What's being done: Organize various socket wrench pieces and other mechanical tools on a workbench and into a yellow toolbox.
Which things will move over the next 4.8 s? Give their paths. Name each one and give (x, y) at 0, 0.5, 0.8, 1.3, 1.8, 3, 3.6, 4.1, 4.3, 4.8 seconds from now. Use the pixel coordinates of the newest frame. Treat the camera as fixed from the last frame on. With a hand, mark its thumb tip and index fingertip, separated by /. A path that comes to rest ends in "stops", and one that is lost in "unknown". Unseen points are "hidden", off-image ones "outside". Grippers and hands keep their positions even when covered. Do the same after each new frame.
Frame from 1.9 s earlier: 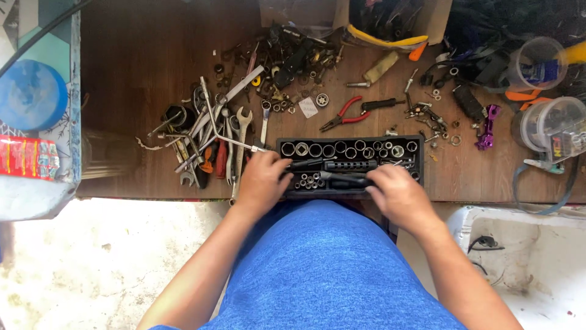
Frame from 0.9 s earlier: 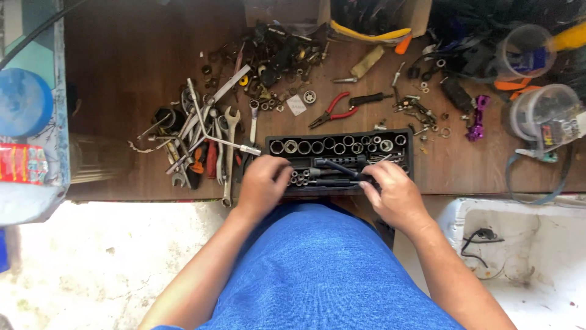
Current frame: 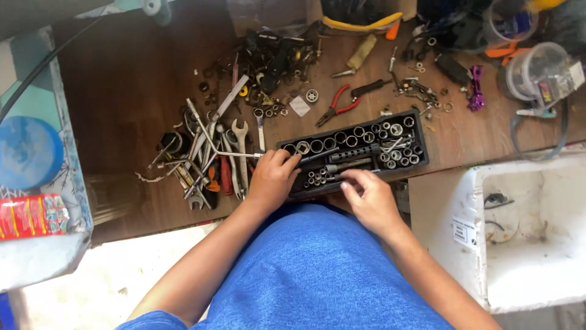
black extension bar: (313, 157) (304, 163) (299, 175) (319, 180) (311, 175) (301, 165) (315, 161) (316, 158) (314, 158) (305, 160)
left hand: (297, 172)/(298, 157) (282, 174)/(279, 162) (280, 183)/(277, 171) (297, 185)/(298, 173) (289, 180)/(291, 168) (288, 177)/(284, 166) (296, 171)/(293, 161) (299, 171)/(297, 161) (296, 170)/(294, 160) (291, 168)/(280, 157)
right hand: (343, 186)/(342, 176) (338, 152)/(335, 143) (346, 157)/(345, 148) (350, 181)/(349, 170) (356, 179)/(355, 170) (358, 170)/(357, 162) (395, 157)/(395, 149) (411, 149)/(413, 138) (387, 152)/(386, 144) (336, 163)/(331, 151)

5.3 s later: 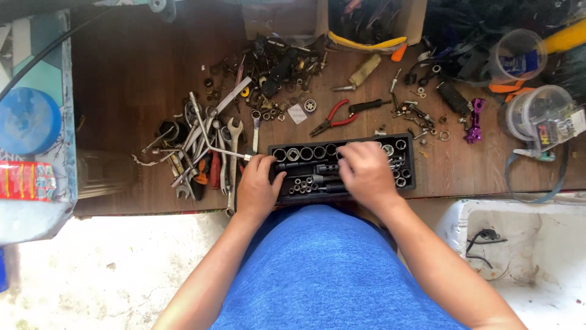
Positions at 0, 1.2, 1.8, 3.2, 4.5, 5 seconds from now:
purple metal lever: (475, 120) (475, 120) (475, 120) (467, 141) stops
left hand: (282, 174)/(273, 158) (296, 166)/(279, 145) (296, 163)/(277, 144) (296, 162)/(279, 143) (285, 165)/(273, 148) (288, 169)/(270, 152)
right hand: (340, 164)/(338, 152) (405, 173)/(407, 173) (427, 167)/(430, 167) (451, 156)/(465, 148) (398, 166)/(401, 144) (398, 160)/(403, 151)

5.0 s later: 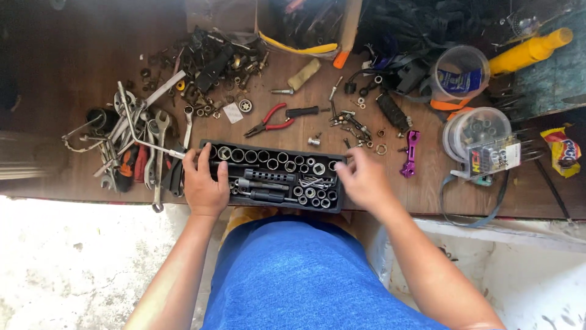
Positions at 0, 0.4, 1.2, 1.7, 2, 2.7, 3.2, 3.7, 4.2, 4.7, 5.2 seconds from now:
red-handled pliers: (268, 121) (268, 121) (268, 121) (268, 121) (268, 121) (267, 125) (243, 164) (248, 181) (249, 183) (245, 183) (239, 187)
left hand: (225, 163)/(208, 145) (224, 165)/(206, 145) (224, 180)/(210, 149) (222, 181)/(209, 145) (218, 180)/(210, 157) (209, 190)/(204, 174) (223, 191)/(212, 158) (230, 190)/(233, 167) (226, 192)/(229, 167) (224, 195)/(224, 168) (226, 198)/(230, 172)
right hand: (342, 163)/(350, 155) (316, 143)/(317, 132) (223, 297)/(221, 283) (222, 256)/(232, 247) (267, 192)/(270, 177) (271, 130)/(263, 117) (239, 160)/(243, 150) (257, 188)/(261, 177) (258, 191)/(260, 182) (255, 190)/(257, 181) (239, 194)/(244, 183)

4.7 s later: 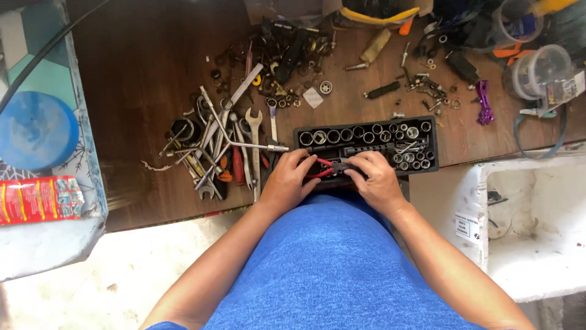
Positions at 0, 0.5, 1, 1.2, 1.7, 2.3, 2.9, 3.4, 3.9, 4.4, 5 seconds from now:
red-handled pliers: (331, 168) (332, 173) (303, 168) (301, 169) (319, 167) (323, 165) (319, 167) (319, 169) (334, 171) stops
left hand: (316, 183)/(314, 156) (321, 185)/(324, 159) (300, 172)/(304, 156) (295, 176)/(299, 160) (302, 178)/(303, 166) (304, 175)/(303, 165) (304, 178)/(304, 167) (303, 179)/(303, 169) (313, 179)/(317, 169) (312, 185)/(319, 170) (322, 183)/(338, 163)
right hand: (348, 172)/(350, 163) (345, 177)/(347, 166) (312, 178)/(305, 167) (310, 179)/(302, 168) (374, 154)/(374, 148) (347, 173)/(347, 161) (335, 166)/(339, 156) (335, 172)/(337, 160) (392, 151)/(394, 144) (385, 175)/(384, 166) (376, 178)/(373, 167)

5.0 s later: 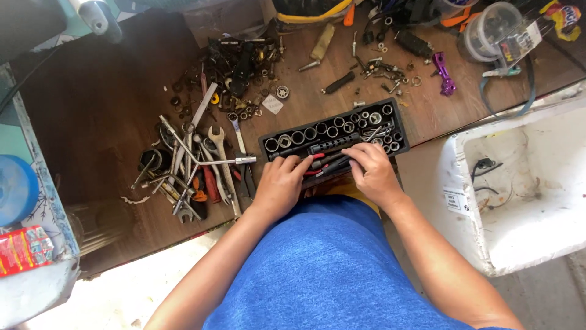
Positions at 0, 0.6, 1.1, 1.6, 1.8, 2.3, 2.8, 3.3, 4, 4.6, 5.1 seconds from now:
red-handled pliers: (309, 166) (305, 165) (307, 165) (311, 162) (319, 156) (315, 158) (275, 150) (282, 157) (297, 160) (322, 136) (356, 139)
black socket driver handle: (336, 166) (318, 175) (339, 160) (339, 160) (339, 160) (339, 160) (323, 166) (332, 159) stops
left hand: (299, 178)/(309, 155) (301, 187)/(301, 162) (292, 185)/(289, 163) (300, 173)/(297, 158) (309, 168)/(303, 150) (300, 168)/(295, 156) (268, 158)/(263, 149) (276, 162)/(271, 153) (287, 162)/(286, 155) (312, 147)/(306, 143) (313, 162)/(307, 159)
right hand: (350, 163)/(344, 152) (332, 177)/(328, 163) (398, 130)/(393, 118) (365, 143)/(356, 137) (365, 146)/(361, 133) (372, 144)/(365, 132) (332, 169)/(324, 161) (348, 155)/(348, 147) (364, 147)/(363, 140) (368, 127)/(362, 117) (359, 153)/(352, 132)

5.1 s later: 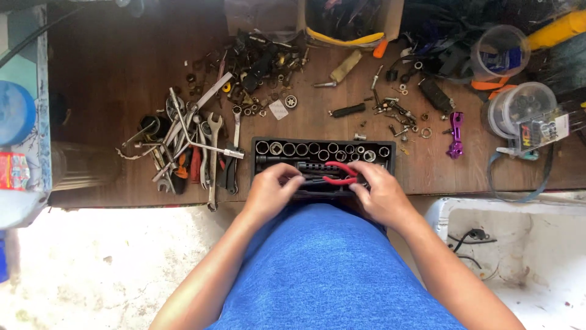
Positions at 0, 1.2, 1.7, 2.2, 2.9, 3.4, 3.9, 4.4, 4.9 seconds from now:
black socket tray: (323, 169) (323, 169) (319, 171) (345, 161) outside outside outside stops
red-handled pliers: (346, 174) (423, 152) (420, 157) stops
left hand: (304, 182)/(300, 177) (289, 186)/(285, 178) (280, 179)/(274, 166) (245, 184)/(244, 175) (250, 176)/(249, 170) (229, 172)/(227, 165) outside outside outside
right hand: (351, 186)/(351, 164) (415, 160)/(429, 155) (314, 176)/(314, 164) (343, 159)/(350, 154) outside outside (297, 153)/(301, 138) (313, 168)/(316, 157) (302, 169)/(304, 158)

